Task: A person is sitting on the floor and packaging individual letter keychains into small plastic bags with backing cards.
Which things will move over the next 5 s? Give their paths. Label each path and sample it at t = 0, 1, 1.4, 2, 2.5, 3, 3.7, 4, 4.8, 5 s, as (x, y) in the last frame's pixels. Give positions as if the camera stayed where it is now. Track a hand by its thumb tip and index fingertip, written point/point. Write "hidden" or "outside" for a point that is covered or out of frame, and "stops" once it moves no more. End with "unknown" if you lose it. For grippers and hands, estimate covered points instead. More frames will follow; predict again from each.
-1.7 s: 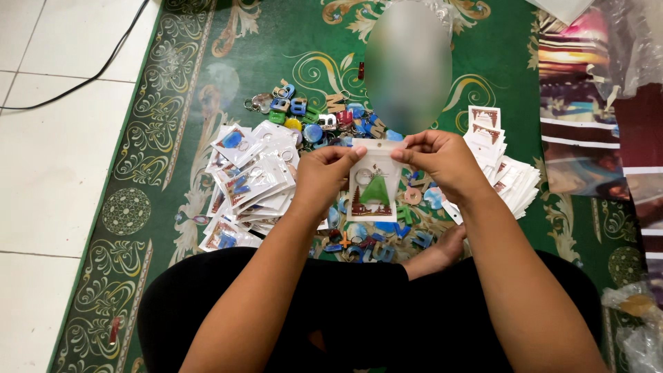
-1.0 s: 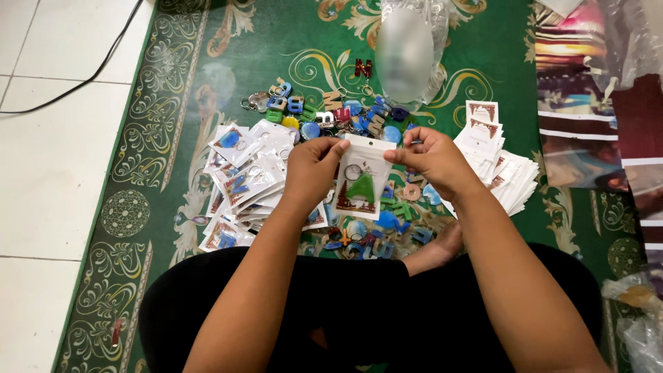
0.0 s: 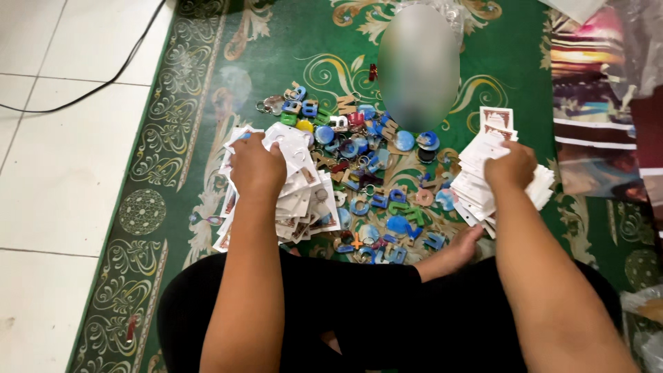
small white printed plastic bag: (491, 150) (491, 150) (490, 143) (393, 208) (385, 205) (378, 194) (380, 173) (373, 180) (379, 185) (377, 186)
left hand: (273, 144)/(260, 139) (286, 147)/(271, 140) (288, 148)/(271, 141) (382, 221)/(380, 164) (409, 240)/(395, 173) (384, 219)/(378, 162) (386, 176)/(379, 192) (376, 181)/(368, 198) (387, 205)/(385, 149) (380, 210)/(386, 159)
right hand: (491, 160)/(497, 149) (478, 164)/(482, 156) (494, 163)/(492, 161) (419, 193)/(411, 190) (391, 197)/(388, 188) (386, 195)/(382, 190) (382, 191)/(383, 185) (387, 185)/(388, 184) (387, 188)/(384, 188) (383, 195)/(380, 188)

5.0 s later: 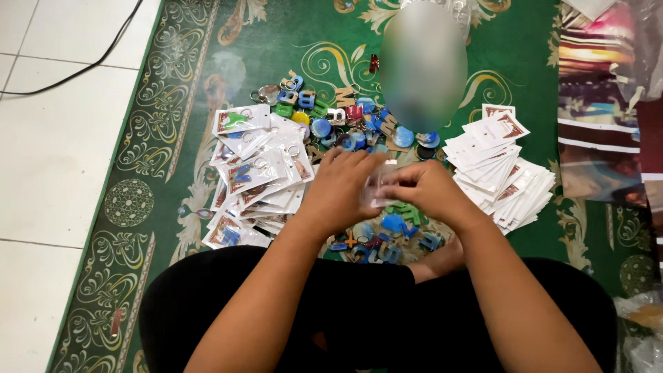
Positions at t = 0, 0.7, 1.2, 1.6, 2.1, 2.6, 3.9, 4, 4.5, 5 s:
small white printed plastic bag: (375, 183) (346, 150) (339, 146) (344, 151) (375, 169) (381, 179) stops
pale blue letter keychain: hidden hidden hidden (384, 146) (406, 161) (395, 171) (384, 181) (383, 181) (376, 182) hidden
left hand: (377, 208)/(385, 156) (360, 168)/(329, 130) (356, 163)/(320, 126) (358, 170)/(327, 132) (382, 192)/(372, 144) (386, 202)/(382, 152) (392, 207)/(388, 158) (393, 208)/(388, 157) (388, 207)/(385, 154) (386, 207)/(384, 153)
right hand: (380, 192)/(378, 185) (353, 190)/(359, 177) (366, 164)/(363, 161) (393, 131)/(382, 131) (418, 157)/(415, 149) (410, 177)/(401, 163) (407, 179)/(390, 175) (409, 183)/(388, 176) (396, 182)/(384, 170) (393, 181)/(384, 173)

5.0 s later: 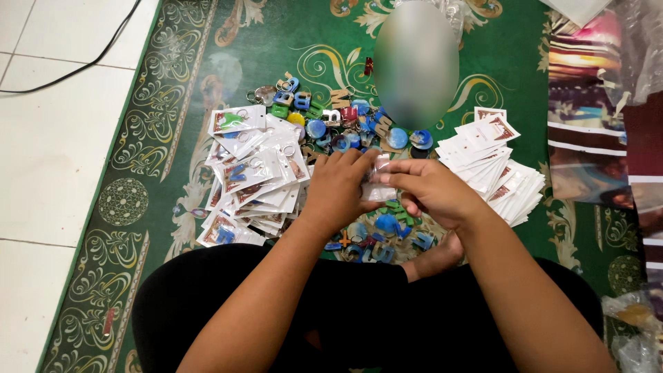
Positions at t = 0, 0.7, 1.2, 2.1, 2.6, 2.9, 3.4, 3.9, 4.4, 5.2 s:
small white printed plastic bag: (377, 179) (380, 178) (371, 150) (360, 150) (380, 158) (373, 182) (370, 180) (369, 174) (371, 172) (372, 169)
pale blue letter keychain: hidden hidden (361, 148) (355, 146) (375, 160) (368, 189) (365, 189) (365, 186) (367, 184) (369, 178)
left hand: (378, 205)/(377, 152) (386, 202)/(383, 152) (325, 133)/(336, 129) (339, 150)/(329, 131) (373, 176)/(365, 170) (377, 160)/(375, 158) (373, 156)/(369, 153) (360, 147)/(366, 148) (358, 145)/(366, 146) (352, 140)/(351, 143)
right hand: (385, 179)/(377, 172) (382, 180)/(374, 182) (407, 150)/(383, 145) (397, 160)/(399, 148) (401, 146)/(400, 141) (382, 161)/(385, 164) (375, 156)/(383, 160) (386, 150)/(390, 155) (388, 148)/(392, 151) (397, 140)/(398, 146)

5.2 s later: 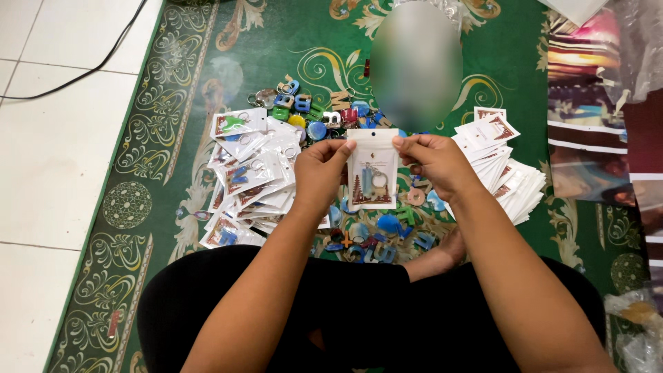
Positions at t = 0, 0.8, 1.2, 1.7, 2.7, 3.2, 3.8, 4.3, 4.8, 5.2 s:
small white printed plastic bag: (372, 170) (356, 169) (274, 151) (274, 160) (263, 173) stops
pale blue letter keychain: (369, 179) (352, 180) hidden hidden (255, 174) stops
small white printed plastic bag: (486, 133) (486, 133) (486, 133) (485, 132) (369, 174) (373, 161) (365, 165) (353, 172) (361, 175) (339, 156)
left hand: (352, 141)/(351, 145) (351, 164)/(348, 160) (255, 146)/(257, 142) (251, 151)/(255, 147) (372, 207)/(373, 152) (391, 176)/(366, 169) (366, 172)/(360, 189) (360, 182)/(358, 194) (364, 213)/(372, 155) (365, 183)/(348, 147)
right hand: (397, 141)/(398, 147) (399, 143)/(395, 146) (469, 147)/(486, 130) (482, 145)/(477, 146) (399, 165)/(389, 157) (387, 177)/(386, 173) (379, 174)/(383, 168) (365, 195)/(364, 203) (366, 190)/(362, 189) (387, 146)/(387, 149)

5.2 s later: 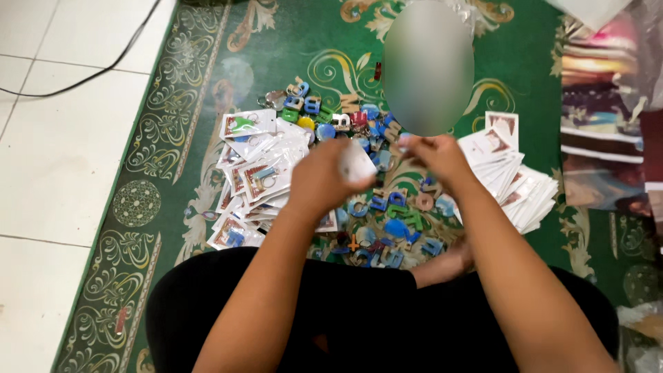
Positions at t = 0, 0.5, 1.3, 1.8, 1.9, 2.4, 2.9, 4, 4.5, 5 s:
small white printed plastic bag: (356, 164) (357, 165) (358, 169) (360, 169) (360, 171) (376, 175) (379, 179) (387, 187) stops
bright blue letter keychain: hidden (377, 131) (398, 121) (442, 117) (436, 133) (419, 158) (399, 178) (381, 185) (377, 188) (372, 171)
left hand: (376, 188)/(359, 151) (375, 181)/(346, 148) (375, 182)/(349, 152) (378, 185)/(352, 152) (378, 184)/(352, 152) (389, 194)/(379, 151) (390, 200)/(383, 153) (396, 208)/(393, 161) stops
right hand: (399, 151)/(398, 154) (371, 137)/(380, 136) (407, 121)/(403, 126) (450, 126)/(452, 111) (447, 122)/(446, 117) (422, 168)/(418, 157) (409, 173)/(407, 166) (401, 189)/(396, 179) (406, 173)/(388, 177) (392, 182)/(378, 180)

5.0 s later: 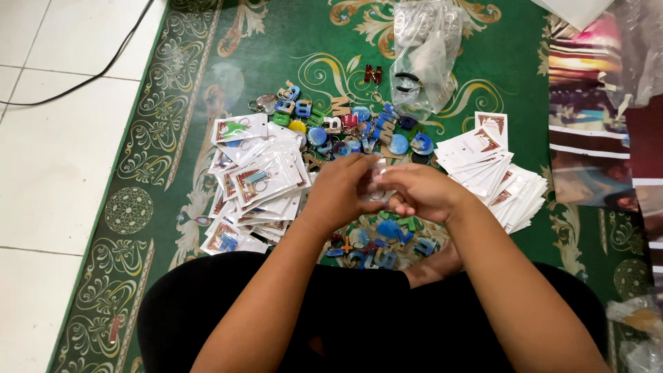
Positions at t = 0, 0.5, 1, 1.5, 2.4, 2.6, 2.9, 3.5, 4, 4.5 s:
small white printed plastic bag: (375, 181) (365, 154) (358, 141) (376, 152) (373, 186) (374, 183) (370, 181) (370, 178) (369, 176) (368, 172)
bright blue letter keychain: (362, 170) (358, 154) (354, 141) (375, 156) (371, 193) (372, 191) (368, 189) (368, 186) (368, 185) (368, 180)
left hand: (385, 206)/(380, 160) (347, 158)/(347, 154) (353, 151)/(352, 146) (370, 168)/(366, 156) (371, 158)/(367, 154) (367, 154)/(365, 151) (365, 151)/(363, 149) (360, 150)/(357, 148) (350, 144)/(354, 144) (346, 143)/(350, 144)
right hand: (382, 181)/(369, 179) (401, 154)/(377, 146) (401, 153)/(392, 133) (396, 135)/(399, 128) (372, 161)/(379, 157) (376, 163)/(383, 158) (380, 161)/(383, 157) (383, 157)/(400, 164) (387, 152)/(397, 160) (385, 145)/(384, 150)

